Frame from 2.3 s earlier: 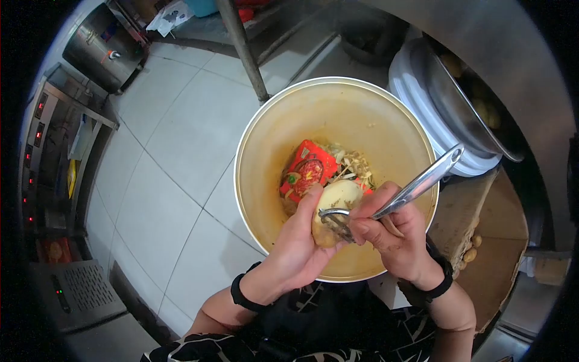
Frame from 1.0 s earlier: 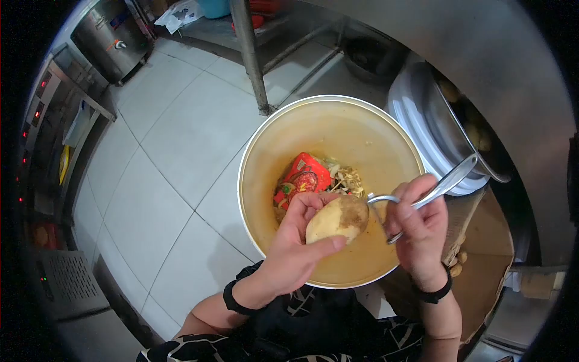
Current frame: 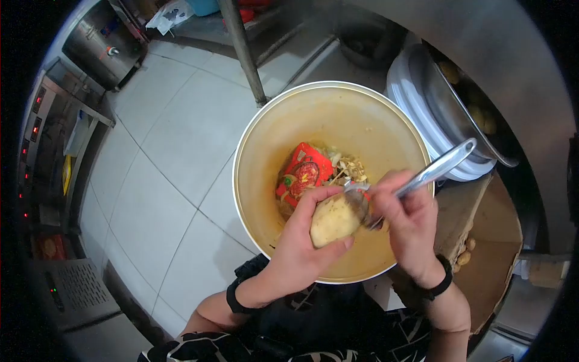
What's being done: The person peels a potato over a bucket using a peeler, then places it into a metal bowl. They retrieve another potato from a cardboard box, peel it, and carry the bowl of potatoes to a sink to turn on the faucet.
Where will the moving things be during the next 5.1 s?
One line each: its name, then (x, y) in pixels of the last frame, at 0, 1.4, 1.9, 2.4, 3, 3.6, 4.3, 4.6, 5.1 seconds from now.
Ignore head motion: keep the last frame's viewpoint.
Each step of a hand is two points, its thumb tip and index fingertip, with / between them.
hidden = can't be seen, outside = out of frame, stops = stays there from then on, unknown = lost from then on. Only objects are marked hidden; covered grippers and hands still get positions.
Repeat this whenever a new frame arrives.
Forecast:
metal vegetable peeler: (412, 185) (413, 197) (434, 179) (431, 173) (409, 169) (402, 175) (423, 172) (417, 186) (410, 197)
pale round potato: (337, 219) (334, 210) (335, 211) (336, 216) (343, 230) (339, 223) (335, 217) (337, 220) (338, 214)
left hand: (350, 240)/(340, 193) (317, 196)/(337, 181) (313, 192)/(344, 185) (314, 188)/(344, 183) (320, 195)/(347, 193) (320, 190)/(348, 193) (319, 192)/(347, 195) (312, 192)/(341, 194) (317, 190)/(346, 187)
right hand: (380, 197)/(378, 191) (377, 211)/(376, 204) (406, 184)/(402, 181) (397, 179)/(394, 175) (388, 182)/(387, 181) (379, 188)/(376, 187) (387, 184)/(383, 182) (380, 200)/(378, 194) (371, 219)/(370, 207)

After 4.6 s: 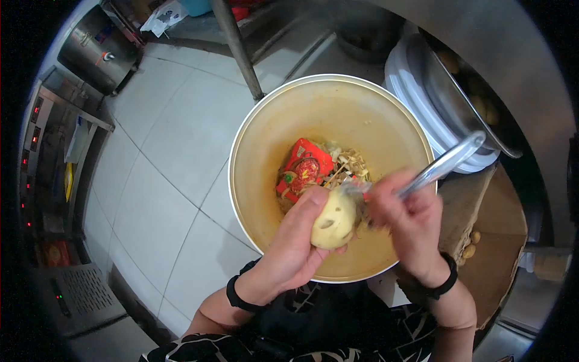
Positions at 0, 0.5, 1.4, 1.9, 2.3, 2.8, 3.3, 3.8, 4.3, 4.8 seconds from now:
metal vegetable peeler: (418, 182) (411, 194) (429, 186) (426, 193) (427, 170) (434, 174) (400, 173) (361, 205) (520, 150) (495, 162)
pale round potato: (336, 218) (337, 212) (337, 209) (334, 208) (331, 212) (341, 209) (322, 207) (339, 214) (507, 122) (506, 122)
left hand: (309, 190)/(340, 191) (314, 188)/(344, 184) (308, 183)/(346, 182) (311, 182)/(345, 181) (306, 183)/(348, 192) (314, 189)/(337, 182) (297, 189)/(324, 178) (310, 208)/(326, 174) (351, 241)/(363, 226) (349, 247)/(345, 238)
right hand: (380, 198)/(377, 191) (370, 218)/(369, 206) (392, 196)/(389, 193) (388, 205)/(386, 198) (396, 177)/(390, 174) (401, 191)/(397, 187) (383, 185)/(386, 169) (333, 246)/(353, 173) (505, 144)/(517, 116) (497, 154)/(501, 137)

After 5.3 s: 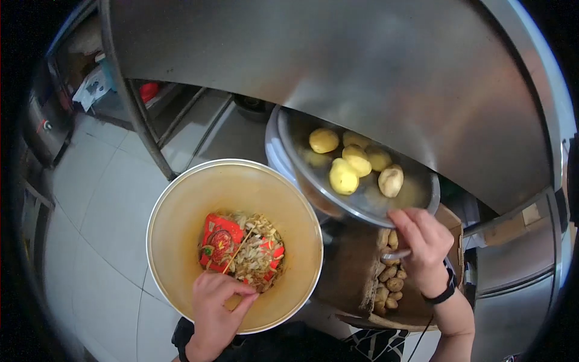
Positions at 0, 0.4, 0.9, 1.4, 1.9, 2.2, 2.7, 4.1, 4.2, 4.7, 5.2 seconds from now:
metal vegetable peeler: (400, 254) (380, 250) (399, 284) (412, 258) (368, 274) (387, 263) (444, 247) (270, 237) (257, 249) (258, 263) (266, 253)
oblong yellow potato: hidden hidden hidden (381, 265) (380, 262) (389, 266) (428, 256) (195, 274) (196, 275) (203, 276) (203, 275)
left hand: (250, 298)/(247, 292) (254, 296)/(253, 290) (257, 290)/(254, 285) (268, 284)/(263, 273) (249, 282)/(243, 278) (251, 281)/(245, 279) (256, 283)/(251, 285) (197, 261)/(215, 247) (198, 261)/(218, 248) (207, 265)/(224, 257) (202, 262)/(224, 254)
right hand: (402, 228)/(397, 211) (392, 229)/(383, 204) (415, 282)/(421, 266) (421, 263)/(421, 262) (378, 271)/(371, 265) (390, 266)/(389, 259) (435, 255)/(425, 244) (254, 237)/(248, 234) (247, 261)/(238, 256) (226, 290)/(231, 283) (241, 269)/(246, 263)

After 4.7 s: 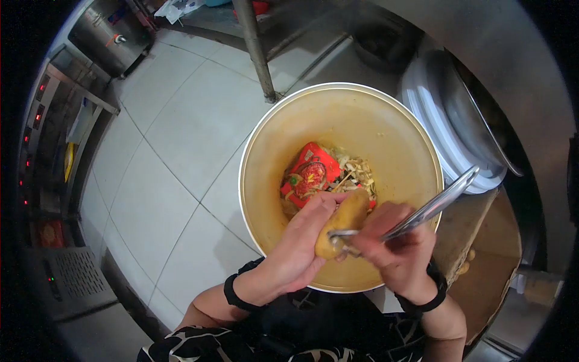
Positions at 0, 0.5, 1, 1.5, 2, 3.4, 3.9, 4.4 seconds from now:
metal vegetable peeler: (409, 223) (423, 214) (445, 180) (419, 196) (395, 228) (425, 176) (417, 183) (417, 180)
oblong yellow potato: (342, 224) (343, 222) (345, 221) (346, 227) (344, 221) (352, 239) (345, 242) (352, 252)
left hand: (328, 204)/(349, 200) (325, 199)/(350, 196) (322, 196)/(356, 200) (328, 201)/(354, 202) (319, 194)/(350, 191) (320, 201)/(348, 196) (324, 210)/(354, 210) (327, 210)/(352, 208)
right hand: (352, 244)/(364, 238) (386, 224)/(393, 219) (403, 190)/(408, 185) (389, 208)/(394, 198) (354, 250)/(359, 241) (396, 186)/(400, 182) (392, 198)/(395, 195) (396, 193)/(398, 188)

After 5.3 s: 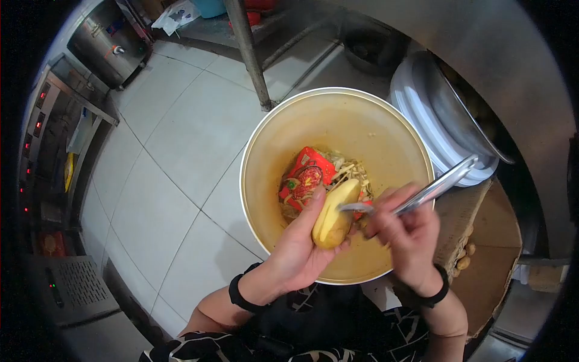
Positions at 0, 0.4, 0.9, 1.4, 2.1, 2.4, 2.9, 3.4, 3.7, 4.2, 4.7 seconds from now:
metal vegetable peeler: (414, 201) (417, 173) (384, 213) (435, 173) (428, 190) (410, 173) (401, 192) (396, 211) (411, 172) (416, 169) (406, 169)
oblong yellow potato: (337, 214) (346, 229) (339, 215) (335, 217) (335, 217) (347, 229) (342, 216) (341, 211) (350, 227) (347, 222) (351, 222)
left hand: (319, 191)/(355, 197) (326, 197)/(357, 203) (318, 191)/(353, 193) (316, 193)/(354, 199) (319, 195)/(348, 195) (330, 204)/(354, 201) (325, 197)/(343, 191) (326, 194)/(344, 190) (334, 202)/(351, 200) (326, 199)/(349, 201) (341, 204)/(361, 208)
right hand: (375, 215)/(382, 207) (395, 182)/(400, 182) (350, 238)/(354, 225) (405, 176)/(409, 174) (394, 199)/(400, 190) (387, 183)/(391, 178) (371, 212)/(376, 201) (366, 226)/(370, 217) (388, 182)/(393, 176) (395, 175)/(399, 172) (383, 189)/(386, 187)

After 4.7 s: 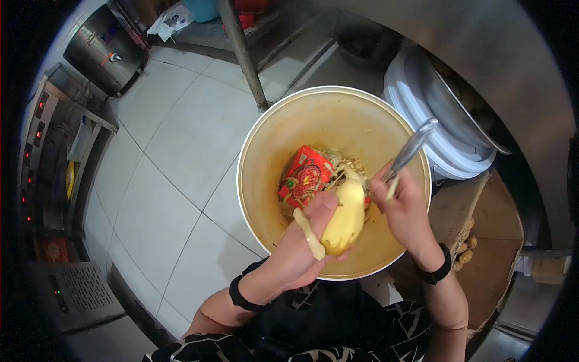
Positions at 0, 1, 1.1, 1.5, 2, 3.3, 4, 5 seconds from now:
metal vegetable peeler: (398, 163) (424, 197) (448, 179) (408, 166) (399, 180) (435, 174) (403, 165) (411, 169)
oblong yellow potato: (344, 217) (355, 226) (348, 222) (347, 231) (336, 215) (346, 216) (348, 232) (348, 235)
left hand: (333, 200)/(354, 203) (367, 250)/(356, 200) (364, 247)/(352, 197) (359, 246)/(352, 198) (353, 234)/(344, 191) (356, 233)/(352, 198) (350, 238)/(348, 200) (331, 214)/(362, 209)
right hand: (376, 183)/(379, 182) (404, 183)/(385, 177) (432, 178)/(412, 176) (392, 174)/(386, 178) (387, 183)/(373, 189) (419, 175)/(405, 179) (385, 171)/(376, 175) (401, 169)/(389, 175)

